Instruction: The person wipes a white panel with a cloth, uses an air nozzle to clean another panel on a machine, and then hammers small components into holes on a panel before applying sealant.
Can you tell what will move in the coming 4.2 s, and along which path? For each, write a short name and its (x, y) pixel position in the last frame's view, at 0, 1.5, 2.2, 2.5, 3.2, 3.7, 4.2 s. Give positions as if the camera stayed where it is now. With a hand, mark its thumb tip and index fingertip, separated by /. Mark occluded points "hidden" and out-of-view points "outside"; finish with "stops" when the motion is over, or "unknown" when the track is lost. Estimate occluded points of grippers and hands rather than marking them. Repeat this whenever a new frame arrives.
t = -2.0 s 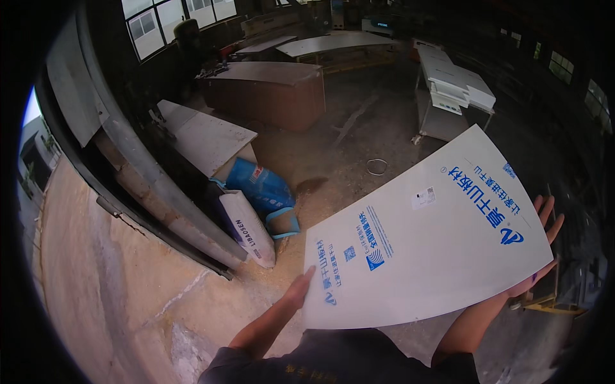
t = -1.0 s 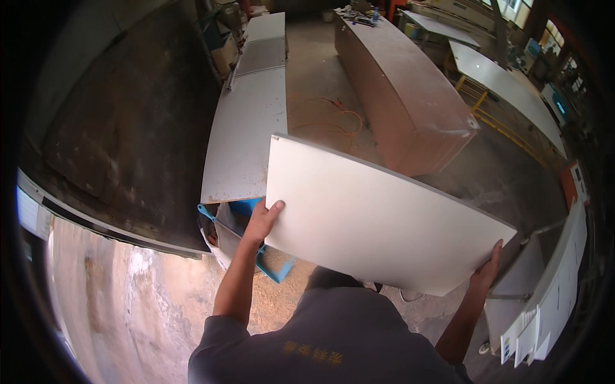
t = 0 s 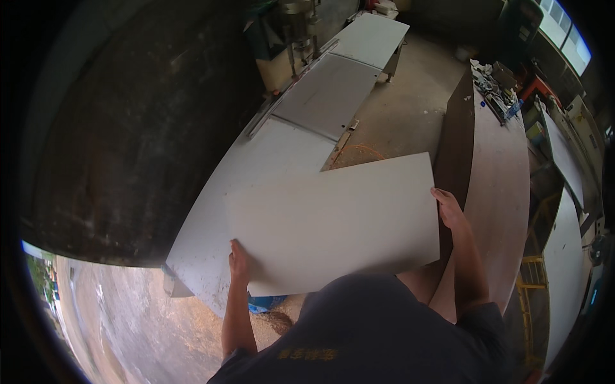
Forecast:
white panel with blue print on one side: (336, 226) (472, 165) (491, 149) stops
beige wiping cloth: hidden (484, 65) (488, 61) (493, 69) (496, 66) stops
left hand: (231, 239)/(241, 244) (465, 125)/(457, 125) (491, 77)/(491, 78) (498, 81)/(499, 83) (475, 83)/(487, 86) (488, 95)/(498, 98) (478, 121)/(487, 129)
right hand: (432, 188)/(425, 193) (467, 244)/(461, 252) (414, 126)/(416, 139) (421, 98)/(417, 107) (431, 98)/(427, 101) (435, 119)/(435, 129) (396, 102)/(392, 101)

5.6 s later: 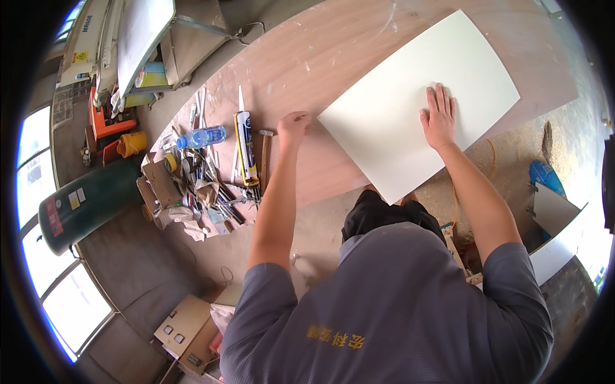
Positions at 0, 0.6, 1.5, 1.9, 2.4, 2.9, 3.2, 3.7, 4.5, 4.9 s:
left hand: (306, 114)/(309, 117) (319, 116)/(319, 120) (313, 122)/(312, 125) (319, 121)/(316, 120) (303, 103)/(301, 104) (323, 111)/(323, 109) (319, 112)/(320, 111) (323, 124)/(322, 122) (330, 125)/(329, 127) (318, 224)/(319, 228)

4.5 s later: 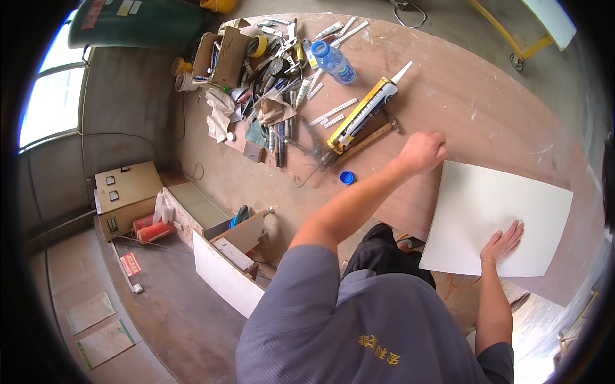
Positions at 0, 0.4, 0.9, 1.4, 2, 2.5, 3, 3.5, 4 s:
beige wiping cloth: (275, 108) (275, 108) (288, 106) (271, 120) (326, 45) (350, 65) (387, 70) (329, 43) (461, 162)
clear blue plastic bottle: (333, 62) (333, 62) (333, 62) (333, 62) (317, 70) (319, 70) (347, 69) (306, 66) (312, 61)
left hand: (437, 149)/(434, 149) (345, 211)/(339, 214) (280, 98)/(274, 102) (254, 115)/(267, 109) (312, 85)/(300, 60) (312, 82)/(317, 59) (334, 79)/(347, 57) (321, 78)/(314, 53) (323, 76)/(312, 54)
right hand: (502, 230)/(518, 219) (503, 227)/(519, 217) (413, 198)/(418, 185) (268, 117)/(279, 104) (316, 67)/(321, 47) (344, 62)/(346, 64) (387, 65)/(382, 66) (319, 50)/(324, 48) (470, 157)/(468, 153)

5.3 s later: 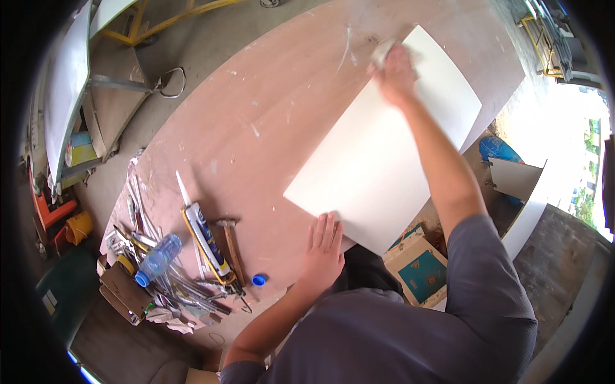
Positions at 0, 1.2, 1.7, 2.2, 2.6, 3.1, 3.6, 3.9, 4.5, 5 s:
beige wiping cloth: (386, 56) (380, 22) (454, 77) (422, 141) (384, 201) (403, 176) (394, 188) (354, 194) (362, 205) (319, 191)
left hand: (339, 252)/(337, 222) (294, 248)/(267, 210) (270, 231)/(247, 189) (280, 190)/(271, 144) (287, 195)/(287, 150) (276, 197)/(286, 156) (276, 195)/(288, 155) (273, 193)/(287, 154) (267, 198)/(279, 166) (353, 261)/(361, 242)
right hand: (361, 75)/(382, 51) (348, 33)/(373, 15) (427, 70)/(450, 69) (460, 48)/(480, 47) (368, 214)/(388, 190) (379, 198)/(403, 174) (370, 221)/(390, 196) (329, 228)/(350, 195) (342, 239)/(351, 205) (303, 226)/(301, 192)

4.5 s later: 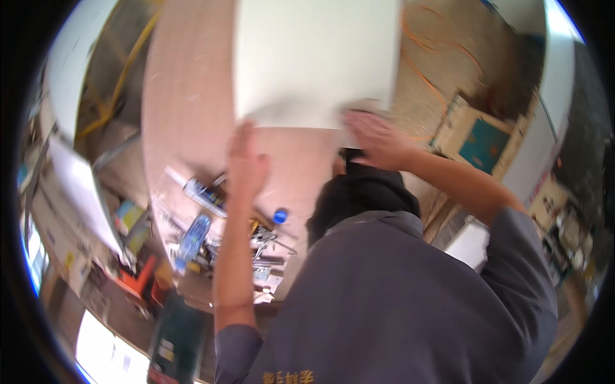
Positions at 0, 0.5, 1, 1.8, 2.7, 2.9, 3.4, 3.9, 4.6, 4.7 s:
beige wiping cloth: (360, 117) (303, 127) (270, 125) (262, 119) (291, 84) (292, 82) (293, 80) (275, 113) (445, 49) (455, 71)
left hand: (263, 157)/(257, 125) (381, 179)/(381, 155) (383, 175)/(380, 151) (385, 174)/(378, 145) (284, 140)/(282, 138) (264, 132)/(262, 131) (258, 132)/(260, 131) (239, 155)/(244, 163) (405, 115)/(406, 80) (398, 112)/(400, 75)
right hand: (358, 161)/(348, 122) (310, 164)/(291, 134) (293, 161)/(272, 132) (269, 140)/(254, 106) (314, 105)/(299, 83) (312, 104)/(297, 84) (308, 103)/(294, 85) (284, 149)/(269, 126) (458, 48)/(451, 46) (468, 71)/(460, 67)

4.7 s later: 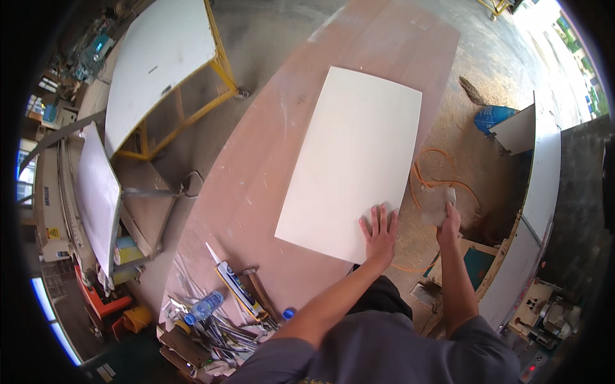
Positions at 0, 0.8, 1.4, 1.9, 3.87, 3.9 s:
white panel with blue print on one side: (353, 163) (313, 143) (334, 145) (334, 145) (330, 176) (331, 175)
beige wiping cloth: (437, 204) (356, 205) (395, 123) (388, 90) (236, 253) (236, 253)
left hand: (389, 237)/(393, 210) (250, 173)/(242, 173) (273, 204)/(255, 182) (276, 220)/(259, 196) (276, 221)/(260, 209) (277, 222)/(261, 210)
right hand: (449, 201)/(444, 198) (353, 228)/(348, 209) (370, 147)/(388, 125) (366, 101)/(385, 85) (363, 227)/(366, 224) (362, 228)/(360, 228)

